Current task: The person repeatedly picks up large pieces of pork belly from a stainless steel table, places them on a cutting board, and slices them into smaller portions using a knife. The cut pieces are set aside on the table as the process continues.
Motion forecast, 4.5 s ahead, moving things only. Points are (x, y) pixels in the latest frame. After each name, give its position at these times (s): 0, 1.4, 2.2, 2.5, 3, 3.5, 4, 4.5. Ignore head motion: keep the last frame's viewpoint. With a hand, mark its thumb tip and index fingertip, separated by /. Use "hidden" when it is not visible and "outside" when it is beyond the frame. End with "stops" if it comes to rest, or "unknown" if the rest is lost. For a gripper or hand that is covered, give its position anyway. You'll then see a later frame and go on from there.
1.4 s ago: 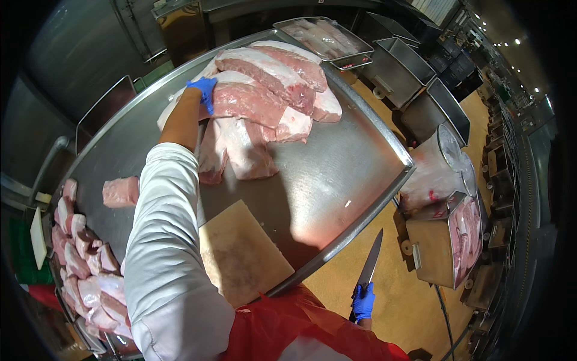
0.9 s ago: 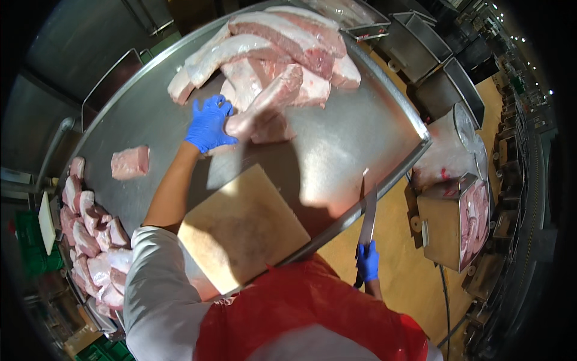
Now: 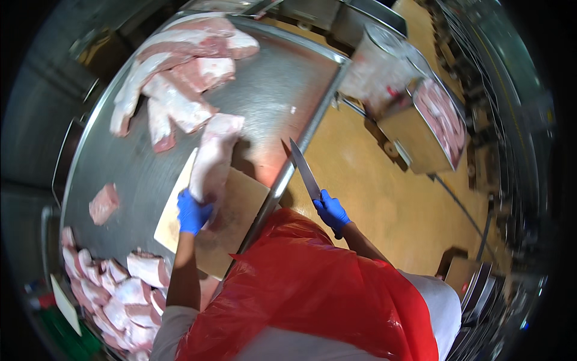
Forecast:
large knife with black handle: (309, 180) (199, 217) (207, 206) (219, 212) (208, 210) (251, 200) (261, 184) (281, 172)
long pork slab: (215, 162) (213, 196) (214, 196) (217, 200) (217, 199) (219, 174) (219, 174) (201, 178)
left hand: (212, 198)/(194, 183) (222, 242)/(181, 231) (216, 240)/(180, 230) (224, 237)/(186, 223) (214, 235)/(184, 223) (152, 284)/(147, 274) (156, 230)/(134, 230) (205, 200)/(183, 179)
right hand: (315, 201)/(321, 198) (225, 228)/(224, 222) (235, 218)/(234, 212) (248, 225)/(246, 217) (232, 216)/(230, 213) (278, 215)/(278, 205) (283, 200)/(281, 193) (294, 191)/(300, 188)

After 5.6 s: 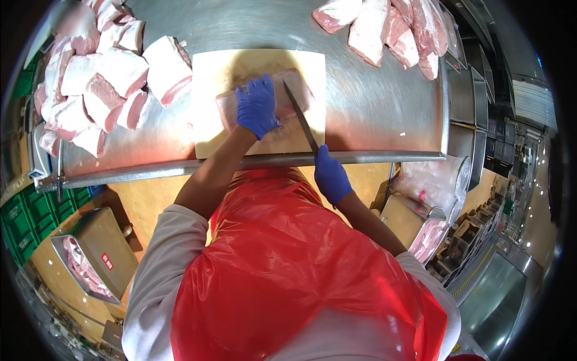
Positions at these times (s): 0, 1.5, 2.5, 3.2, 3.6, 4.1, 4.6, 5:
large knife with black handle: (305, 126) (337, 121) (300, 93) (378, 192) (378, 182) (384, 188) (387, 178) (383, 156)
long pork slab: (269, 99) (50, 43) hidden hidden hidden hidden hidden hidden
long pork slab with red-stained end: hidden (421, 7) (421, 7) (421, 7) (416, 7) (410, 7) (388, 20) (305, 104)
left hand: (277, 119)/(264, 75) (297, 92)/(297, 75) (72, 203)/(75, 207) (360, 32)/(360, 12) (413, 21)/(409, 22) (419, 33)/(416, 28) (359, 13)/(361, 12) (274, 96)/(285, 88)
right hand: (314, 155)/(316, 150) (333, 147)/(338, 150) (303, 114)/(306, 115) (366, 202)/(366, 204) (366, 192)/(366, 196) (372, 196)/(372, 199) (376, 186)/(375, 188) (371, 173)/(369, 176)

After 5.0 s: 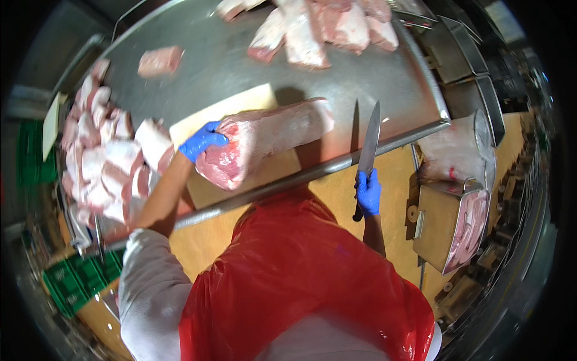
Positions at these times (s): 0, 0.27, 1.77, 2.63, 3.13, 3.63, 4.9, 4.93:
large knife with black handle: (368, 152) (335, 157) (168, 98) (225, 135) (242, 156) (281, 185) (281, 135) (282, 137)
long pork slab with red-stained end: (266, 135) (257, 155) (204, 131) (236, 137) (234, 141) (251, 126) (261, 119) (261, 120)
left hand: (226, 142)/(238, 130) (174, 141)/(171, 130) (223, 149)/(227, 149) (226, 169)/(204, 130) (224, 167)/(205, 136) (186, 156)/(169, 146) (261, 145)/(244, 107) (261, 145)/(244, 107)
right hand: (361, 174)/(362, 177) (332, 182)/(335, 184) (180, 103)/(180, 103) (237, 161)/(238, 152) (255, 182)/(256, 173) (302, 210)/(303, 198) (300, 166)/(300, 161) (302, 169)/(301, 164)

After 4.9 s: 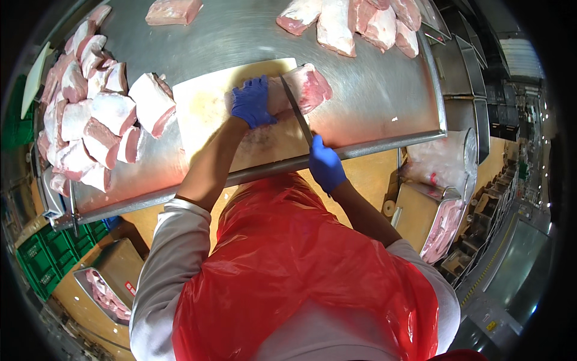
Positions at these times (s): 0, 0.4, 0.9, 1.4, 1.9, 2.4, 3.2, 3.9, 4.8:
large knife with black handle: (300, 116) (279, 78) (316, 152) (324, 129) (356, 130) (322, 119) (315, 121) (321, 124) (349, 142)
long pork slab with red-stained end: (279, 94) (280, 94) (302, 88) (302, 88) (302, 87) (239, 129) (223, 133) (241, 153) hidden
cut pork portion: hidden hidden (208, 110) (42, 108) hidden hidden hidden hidden hidden
left hand: (274, 120)/(263, 76) (274, 116)/(268, 83) (199, 107)/(203, 104) (33, 119)/(41, 99) (316, 88)/(315, 71) (239, 154)/(243, 137) (168, 139)/(155, 130) (237, 160)/(234, 147) (257, 67)/(256, 67)
right hand: (315, 152)/(316, 147) (290, 106)/(291, 100) (332, 182)/(336, 177) (327, 152)/(331, 151) (350, 155)/(352, 154) (323, 146)/(326, 141) (314, 142)/(321, 141) (320, 148)/(323, 141) (342, 163)/(345, 159)

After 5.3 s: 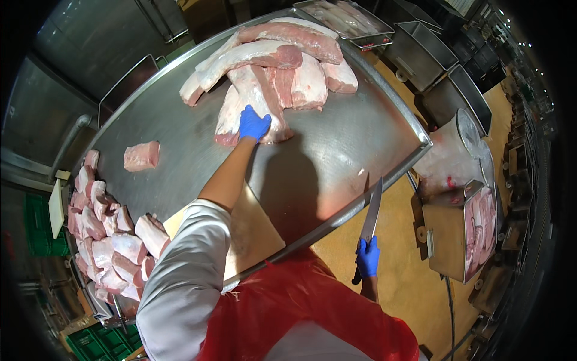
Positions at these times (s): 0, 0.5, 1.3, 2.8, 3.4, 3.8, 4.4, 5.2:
large knife with black handle: (369, 226) (384, 227) (378, 218) (277, 203) (280, 245) (230, 248) (252, 265) (279, 250)
long curved fat-covered pork slab: (245, 56) (248, 56) (235, 141) (235, 234) (233, 247) (229, 252) (235, 247) (249, 227)
left hand: (268, 117)/(250, 106) (228, 72)/(230, 43) (217, 143)/(227, 141) (214, 263)/(207, 244) (214, 281)/(193, 250) (208, 276)/(186, 256) (226, 268)/(208, 249) (98, 244)/(101, 239)
right hand: (362, 241)/(365, 243) (376, 244)/(378, 246) (371, 232)/(372, 235) (276, 223)/(279, 223) (284, 268)/(288, 265) (253, 271)/(250, 263) (270, 289)/(272, 280) (298, 277)/(300, 275)

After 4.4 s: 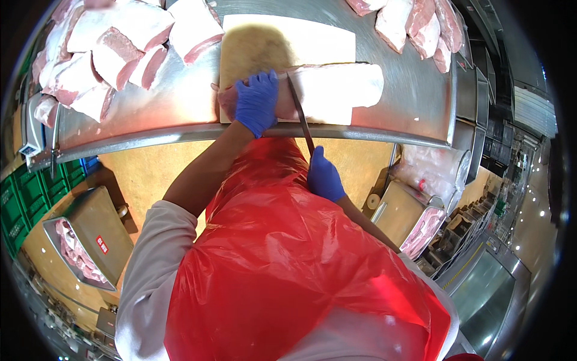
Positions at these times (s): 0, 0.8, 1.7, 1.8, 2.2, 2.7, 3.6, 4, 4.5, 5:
large knife with black handle: (303, 122) (348, 124) (335, 77) (336, 90) (366, 132) (381, 107) (389, 115) (387, 107) (393, 143) (398, 153)
long curved fat-covered pork slab: (302, 91) (336, 82) (360, 69) (361, 75) (361, 75) (361, 75) (258, 51) hidden hidden hidden
long wide pork slab: (394, 23) (394, 23) (394, 23) (394, 23) (394, 23) (394, 23) (394, 23) (394, 23) (397, 4) (394, 2)
cut pork portion: hidden (109, 13) outside outside outside outside outside hidden hidden hidden
cut pork portion: hidden hidden (319, 74) (316, 71) (255, 64) hidden hidden hidden hidden hidden
left hand: (269, 108)/(270, 73) (103, 1)/outside (312, 96)/(315, 53) (312, 88)/(313, 48) (234, 53)/(254, 48) outside (238, 47)/(248, 39) outside (384, 27)/(370, 3) (398, 22)/outside
right hand: (310, 158)/(314, 149) (348, 161)/(351, 160) (339, 105)/(336, 99) (340, 115)/(338, 110) (363, 163)/(365, 161) (372, 130)/(374, 127) (379, 132)/(380, 131) (380, 126)/(381, 126) (383, 153)/(384, 156) (388, 159)/(388, 162)

